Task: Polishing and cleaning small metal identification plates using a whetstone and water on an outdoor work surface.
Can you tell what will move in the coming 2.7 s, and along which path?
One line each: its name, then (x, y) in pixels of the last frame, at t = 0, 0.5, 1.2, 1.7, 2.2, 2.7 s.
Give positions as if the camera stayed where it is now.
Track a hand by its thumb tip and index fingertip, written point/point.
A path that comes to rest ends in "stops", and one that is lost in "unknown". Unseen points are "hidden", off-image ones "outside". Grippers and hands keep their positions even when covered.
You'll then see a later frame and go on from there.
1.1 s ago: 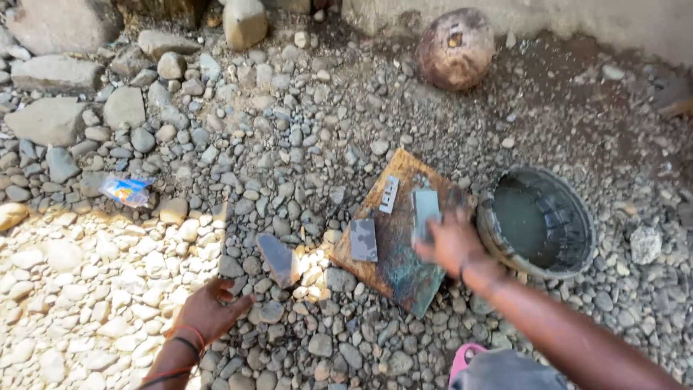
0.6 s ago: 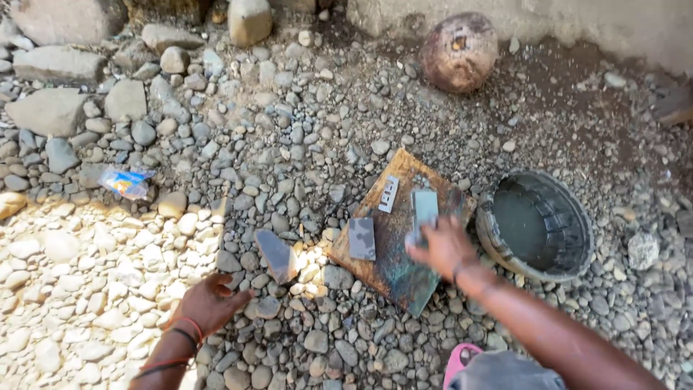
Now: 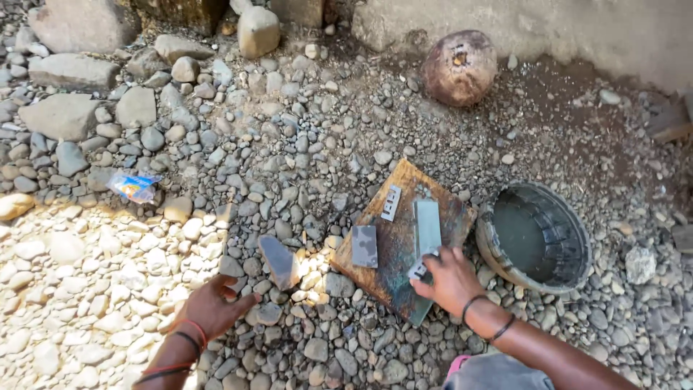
small metal identification plate: (422, 268) (423, 217) (424, 214) (423, 247) (441, 223) (420, 228)
right hand: (411, 263)/(426, 246) (411, 236)/(426, 225) (410, 229)/(427, 221) (416, 252)/(428, 234) (422, 243)/(436, 223) (413, 238)/(427, 225)

